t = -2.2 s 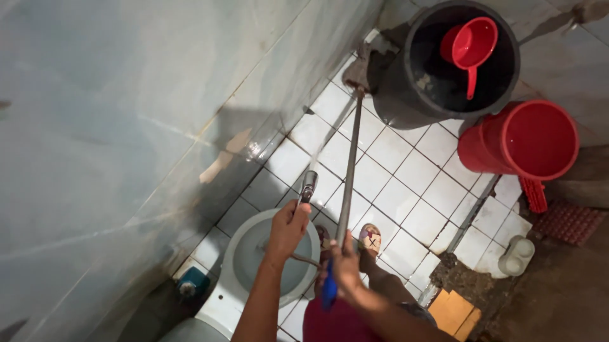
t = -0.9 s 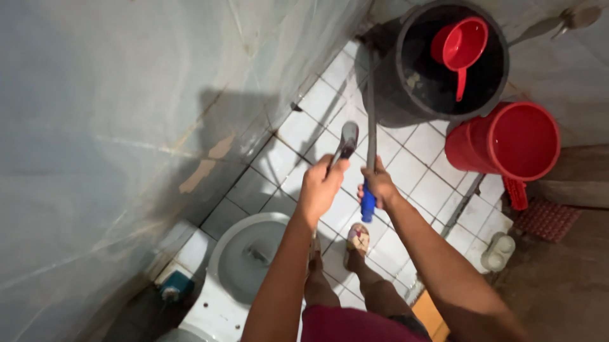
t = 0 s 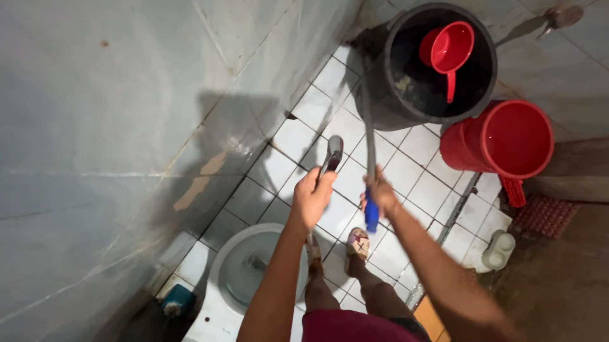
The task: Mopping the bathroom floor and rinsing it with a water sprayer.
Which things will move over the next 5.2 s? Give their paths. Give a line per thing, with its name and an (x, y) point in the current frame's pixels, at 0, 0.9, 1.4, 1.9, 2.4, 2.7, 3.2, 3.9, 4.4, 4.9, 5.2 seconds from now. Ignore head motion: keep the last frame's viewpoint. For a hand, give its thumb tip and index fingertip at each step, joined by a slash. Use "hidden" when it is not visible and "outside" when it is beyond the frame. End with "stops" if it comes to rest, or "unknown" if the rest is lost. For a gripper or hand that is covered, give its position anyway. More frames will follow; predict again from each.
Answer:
long-handled mop with blue grip: (369, 128) (351, 187) (360, 121) (349, 195) (364, 142) (375, 153) (390, 252) (374, 174) (405, 197) (422, 280) (416, 252)
chrome handheld water sprayer: (332, 159) (315, 187) (324, 176) (345, 249) (334, 190) (324, 197) (343, 218) (334, 210) (366, 236) (397, 255) (395, 240)
left hand: (334, 175)/(331, 188) (317, 205)/(313, 216) (325, 201)/(321, 208) (340, 265)/(342, 279) (332, 204)/(337, 218) (324, 209)/(329, 222) (340, 233)/(342, 246) (332, 226)/(335, 236) (365, 251)/(366, 261) (393, 273)/(394, 282) (392, 257)/(391, 267)
right hand: (365, 178)/(376, 166) (360, 276)/(372, 251) (351, 175)/(365, 159) (351, 303)/(368, 278) (364, 201)/(377, 185) (377, 218)/(390, 196) outside (376, 238)/(386, 220) (421, 268)/(424, 247) outside outside/(441, 322)

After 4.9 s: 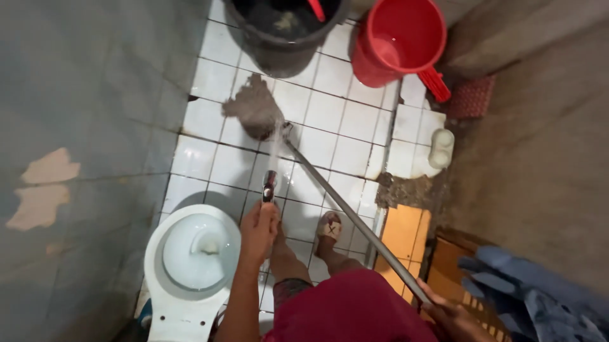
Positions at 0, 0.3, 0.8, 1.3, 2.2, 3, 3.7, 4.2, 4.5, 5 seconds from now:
long-handled mop with blue grip: (343, 204) (318, 180) (345, 184) (358, 224) (352, 212) (343, 191) (368, 209) (354, 237) (353, 233) (380, 178)
chrome handheld water sprayer: (269, 188) (267, 175) (272, 174) (296, 171) (272, 164) (281, 174) (313, 172) (338, 169) (326, 158) (332, 145)
left hand: (269, 207)/(277, 215) (267, 192)/(273, 202) (270, 192)/(271, 203) (291, 183)/(292, 195) (268, 180)/(269, 191) (277, 190)/(279, 201) (308, 186)/(308, 197) (331, 183)/(330, 192) (321, 175)/(314, 186) (326, 159)/(323, 169)
right hand: (424, 303)/(415, 283) (361, 253)/(361, 235) (402, 263)/(397, 244) (396, 339)/(394, 317) (414, 319)/(410, 297) (387, 259)/(383, 239) (397, 299)/(394, 281) outside outside/(384, 328) (395, 251)/(393, 237)

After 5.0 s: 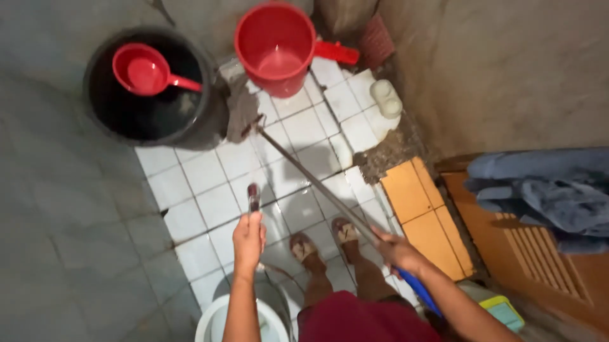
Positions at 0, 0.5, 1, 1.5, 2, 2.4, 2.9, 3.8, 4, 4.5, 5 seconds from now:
long-handled mop with blue grip: (322, 187) (323, 193) (296, 152) (308, 176) (281, 148) (278, 157) (298, 170) (336, 196) (351, 210) (340, 197) (342, 194)
chrome handheld water sprayer: (253, 199) (234, 216) (240, 204) (250, 205) (235, 196) (232, 205) (250, 227) (249, 228) (258, 222) (267, 221) (282, 216)
left hand: (255, 214)/(261, 222) (239, 231)/(246, 238) (248, 219)/(251, 226) (255, 221)/(259, 223) (242, 211)/(248, 216) (239, 217)/(247, 224) (252, 241)/(260, 249) (255, 244)/(262, 250) (263, 238)/(271, 247) (272, 235)/(279, 243) (283, 232)/(284, 240)
right hand: (373, 240)/(369, 226) (375, 260)/(373, 246) (329, 192)/(329, 177) (394, 256)/(374, 225) (326, 197)/(313, 173) (333, 214)/(315, 188) unknown

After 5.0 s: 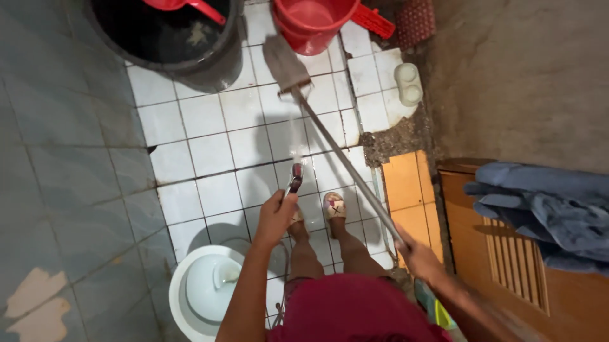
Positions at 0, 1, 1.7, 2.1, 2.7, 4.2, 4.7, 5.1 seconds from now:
long-handled mop with blue grip: (352, 171) (360, 162) (378, 208) (400, 157) (413, 164) (386, 132) (370, 170) (358, 169)
chrome handheld water sprayer: (295, 180) (315, 177) (356, 155) (385, 122) (305, 158) (289, 179) (301, 184) (252, 139)
left hand: (294, 196)/(292, 205) (310, 192)/(309, 201) (353, 167)/(354, 177) (388, 137)/(388, 145) (313, 167)/(322, 173) (299, 189)/(309, 192) (305, 196)/(314, 199) (264, 146)/(274, 155)
right hand: (396, 243)/(396, 224) (380, 219)/(384, 208) (418, 276)/(420, 261) (435, 202)/(432, 184) (494, 213)/(493, 212) (454, 156)/(467, 153) (420, 179)/(406, 167) (399, 195)/(387, 177)

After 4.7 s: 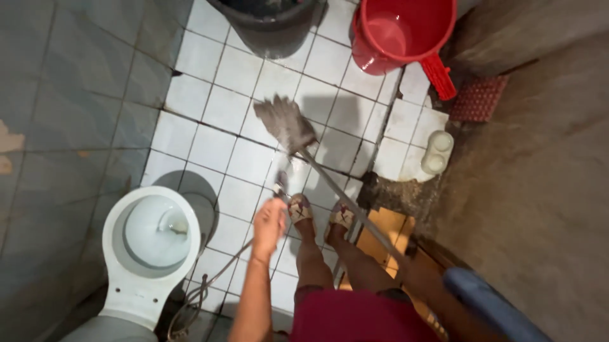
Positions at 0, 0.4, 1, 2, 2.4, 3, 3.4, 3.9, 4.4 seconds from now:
long-handled mop with blue grip: (354, 209) (344, 202) (355, 194) (296, 190) (339, 233) (254, 199) (285, 201) (343, 216) (332, 221)
chrome handheld water sprayer: (280, 186) (259, 119) (284, 195) (209, 212) (260, 230) (121, 225) (224, 257) (255, 277) (179, 224)
left hand: (277, 199)/(284, 206) (266, 133)/(271, 146) (281, 201)/(287, 215) (213, 216)/(224, 226) (261, 238)/(271, 249) (125, 230)/(149, 232) (223, 261)/(240, 269) (255, 282)/(269, 289) (175, 232)/(196, 232)
right hand: (393, 245)/(388, 226) (366, 247)/(365, 224) (399, 256)/(399, 236) (346, 231)/(341, 218) (401, 284)/(388, 259) (292, 228)/(287, 207) (341, 246)/(329, 220) (422, 270)/(404, 250) (402, 275)/(385, 247)

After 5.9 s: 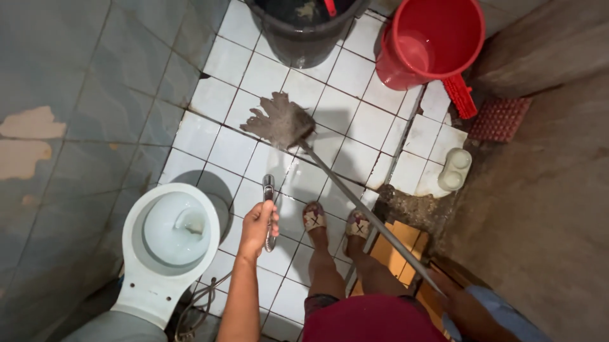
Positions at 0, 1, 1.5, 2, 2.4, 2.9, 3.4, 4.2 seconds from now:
long-handled mop with blue grip: (362, 207) (343, 200) (375, 227) (310, 160) (268, 160) (233, 146) (211, 79) (213, 82)
chrome handheld water sprayer: (268, 191) (284, 192) (300, 204) (267, 176) (199, 150) (157, 164) (124, 95) (104, 82)
left hand: (269, 201)/(276, 209) (285, 206)/(294, 213) (302, 221)/(310, 226) (267, 191)/(276, 198) (203, 167)/(215, 177) (153, 176)/(168, 192) (122, 112)/(140, 131) (105, 101)/(123, 116)
right hand: (430, 304)/(424, 277) (386, 250)/(383, 228) (448, 313)/(439, 293) (337, 209)/(334, 200) (290, 218)/(287, 215) (236, 178)/(239, 190) (209, 95)/(209, 100) (226, 104)/(224, 114)

